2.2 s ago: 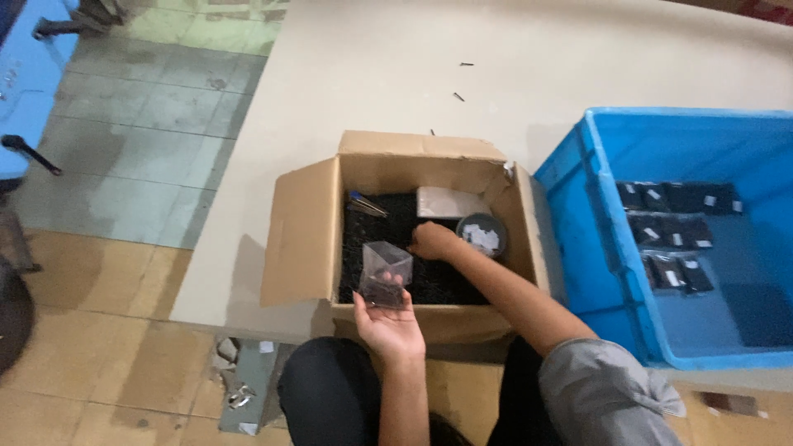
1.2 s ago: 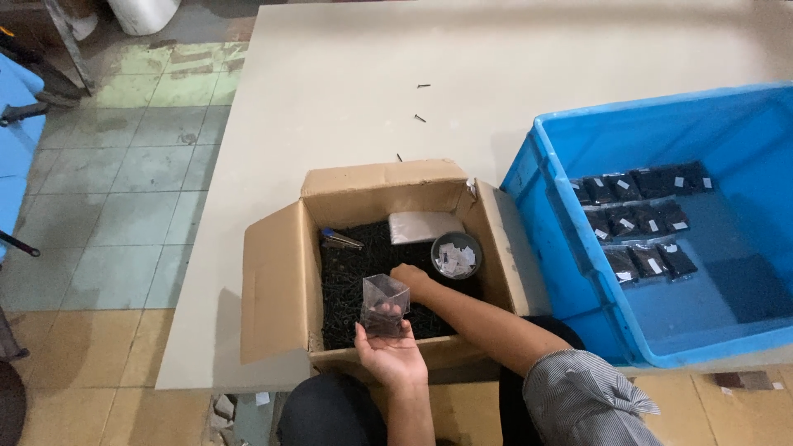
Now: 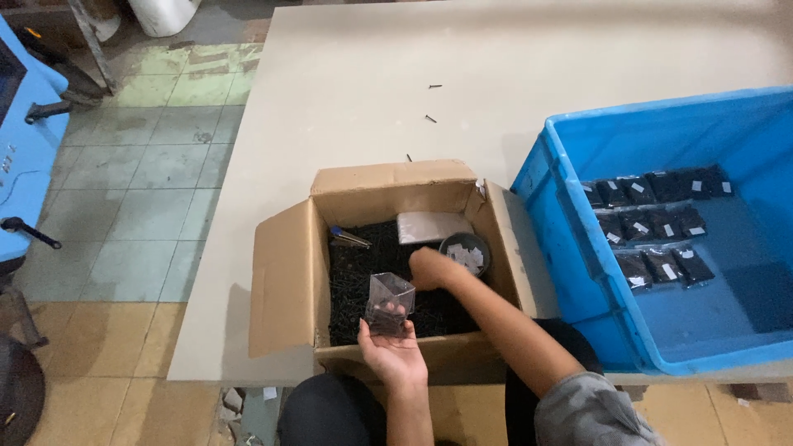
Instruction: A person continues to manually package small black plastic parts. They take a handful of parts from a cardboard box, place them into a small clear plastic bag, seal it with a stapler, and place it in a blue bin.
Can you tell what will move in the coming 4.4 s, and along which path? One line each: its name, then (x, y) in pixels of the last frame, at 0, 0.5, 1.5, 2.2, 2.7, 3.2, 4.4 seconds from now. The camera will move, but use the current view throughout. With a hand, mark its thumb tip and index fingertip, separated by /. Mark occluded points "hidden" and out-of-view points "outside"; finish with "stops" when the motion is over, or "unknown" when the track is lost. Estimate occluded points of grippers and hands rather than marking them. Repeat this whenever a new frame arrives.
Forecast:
small clear plastic bag of black screws: (389, 305) (399, 304) (396, 317) (421, 312) (423, 312) (430, 308) (421, 305)
pinch of black screws: hidden (416, 263) (411, 295) (411, 277) (412, 274) (412, 274) (449, 264)
left hand: (362, 323)/(376, 309) (369, 308)/(391, 288) (366, 311)/(395, 281) (390, 309)/(403, 283) (394, 310)/(403, 288) (403, 307)/(410, 288) (392, 306)/(406, 294)
right hand: (412, 284)/(422, 277) (424, 272)/(428, 271) (410, 296)/(415, 293) (408, 286)/(410, 285) (412, 288)/(411, 280) (415, 289)/(416, 283) (447, 270)/(454, 271)

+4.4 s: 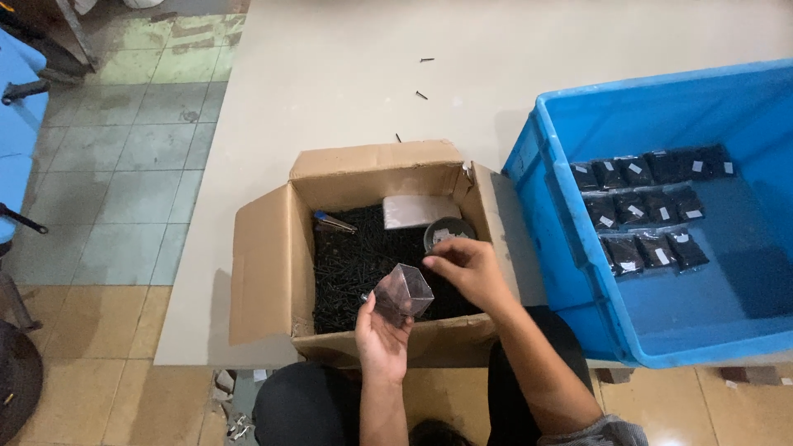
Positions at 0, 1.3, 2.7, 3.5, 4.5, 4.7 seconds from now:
small clear plastic bag of black screws: (401, 295) (418, 294) (414, 291) (415, 286) (423, 296) (421, 299)
pinch of black screws: (428, 254) (433, 268) (440, 276) hidden hidden hidden
left hand: (371, 296)/(386, 283) (391, 295)/(405, 285) (382, 297)/(397, 284) (391, 295)/(404, 282) (402, 299)/(409, 289) (405, 301)/(410, 289)
right hand: (425, 261)/(432, 262) (428, 278)/(429, 274) (445, 280)/(447, 280) (435, 301)/(441, 281) (458, 293)/(432, 285) (445, 301)/(430, 289)

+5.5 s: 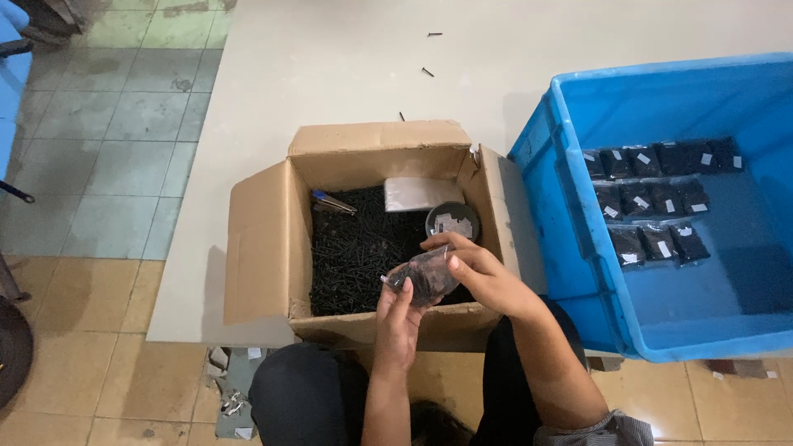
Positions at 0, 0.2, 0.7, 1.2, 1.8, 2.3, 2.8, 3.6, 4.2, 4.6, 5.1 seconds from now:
small clear plastic bag of black screws: (423, 278) (421, 279) (424, 284) (425, 278) (426, 278) (426, 279) (388, 272) (330, 287) (343, 278) stops
left hand: (408, 281)/(415, 264) (403, 281)/(413, 264) (403, 281)/(418, 270) (404, 279)/(415, 266) (394, 276)/(407, 267) (400, 270)/(415, 265) (357, 279)/(378, 271) (305, 291)/(325, 287) (320, 281)/(338, 278) stops
right hand: (448, 261)/(421, 253) (446, 264)/(420, 270) (443, 284)/(439, 295) (435, 264)/(438, 263) (450, 267)/(445, 265) (444, 278)/(434, 264) (479, 228)/(469, 222) (403, 228)/(407, 226) (399, 235)/(406, 231) (396, 221)/(399, 222) (410, 232)/(413, 233)

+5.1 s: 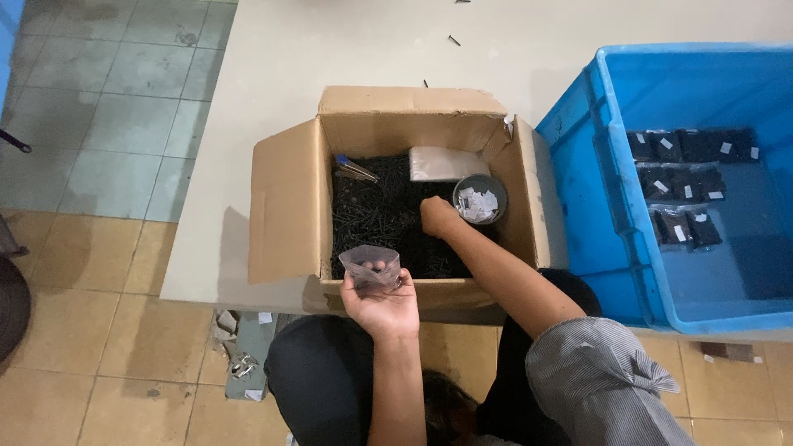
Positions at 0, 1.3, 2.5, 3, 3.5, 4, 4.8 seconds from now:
small clear plastic bag of black screws: (370, 270) (438, 279) (361, 274) (356, 275) (357, 276) (398, 280) (399, 280)
pinch of black screws: hidden hidden hidden hidden (392, 203) (424, 256) (444, 247)
left hand: (346, 270)/(364, 269) (403, 262)/(418, 264) (334, 281)/(352, 275) (327, 283)/(346, 279) (326, 284)/(344, 280) (368, 268)/(396, 253) (370, 267)/(404, 248)
right hand: (427, 221)/(431, 222) (472, 274)/(472, 270) (395, 225)/(395, 227) (396, 216)/(398, 216) (396, 215)/(400, 213) (434, 268)/(430, 269) (451, 257)/(446, 251)

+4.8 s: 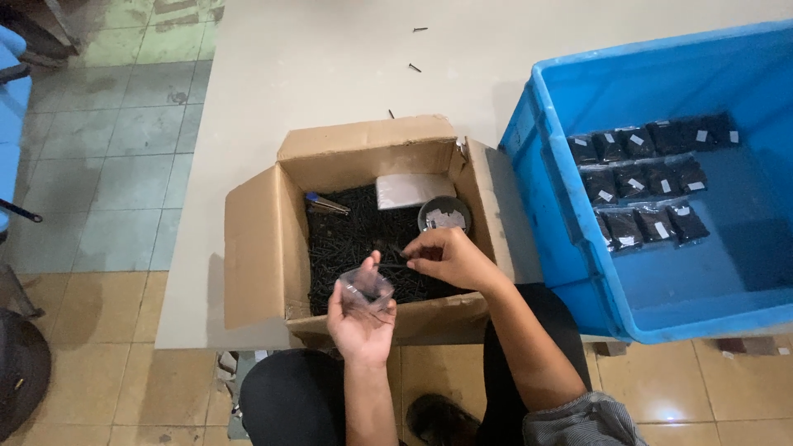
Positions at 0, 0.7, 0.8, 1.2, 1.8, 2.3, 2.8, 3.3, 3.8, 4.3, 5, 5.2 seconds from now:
small clear plastic bag of black screws: (367, 291) (326, 292) (329, 290) (328, 294) (353, 286) (371, 292) (385, 293) (396, 295) (393, 298) (390, 291) stops
pinch of black screws: (400, 254) (398, 240) (394, 238) (396, 237) (400, 235) (389, 267) (406, 276) hidden hidden hidden hidden hidden
left hand: (337, 282)/(370, 259) (299, 299)/(322, 272) (303, 298)/(327, 271) (300, 303)/(321, 276) (321, 295)/(344, 274) (338, 289)/(363, 280) (352, 284)/(379, 276) (362, 287)/(388, 277) stops
right hand: (408, 263)/(403, 257) (400, 249)/(396, 244) (394, 244)/(391, 241) (399, 252)/(406, 251) (387, 244)/(392, 243) (386, 282)/(389, 280) (413, 291)/(411, 287) (412, 283)/(411, 284) (411, 294)/(408, 299) (401, 278)/(403, 279) (387, 301)/(380, 302) (389, 292)/(385, 292)

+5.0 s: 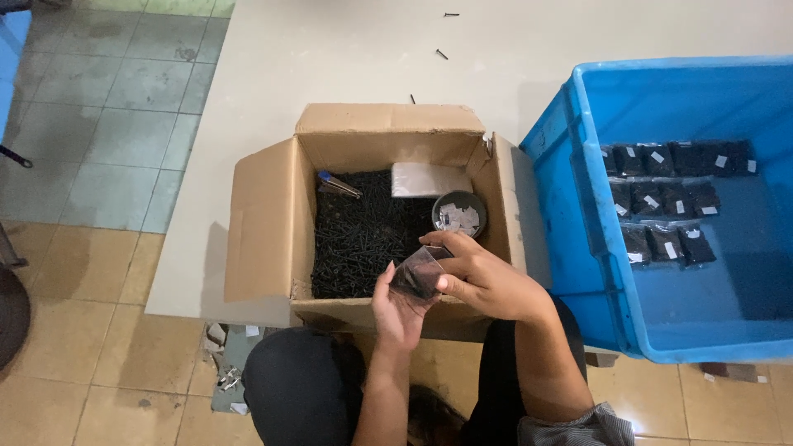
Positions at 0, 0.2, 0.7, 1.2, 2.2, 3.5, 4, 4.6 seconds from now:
small clear plastic bag of black screws: (420, 274) (418, 272) (422, 257) (418, 262) (417, 258) (315, 273) (343, 263) (337, 253)
left hand: (391, 262)/(414, 265) (389, 263)/(413, 264) (394, 262)/(408, 256) (407, 263)/(410, 255) (399, 264)/(405, 252) (281, 275)/(293, 274) (309, 259)/(321, 262) (308, 247)/(319, 250)
right hand: (432, 279)/(417, 280) (434, 270)/(422, 271) (426, 260)/(444, 265) (427, 269)/(442, 275) (429, 266)/(431, 255) (393, 201)/(400, 202) (394, 234)/(398, 229) (383, 239)/(388, 236)

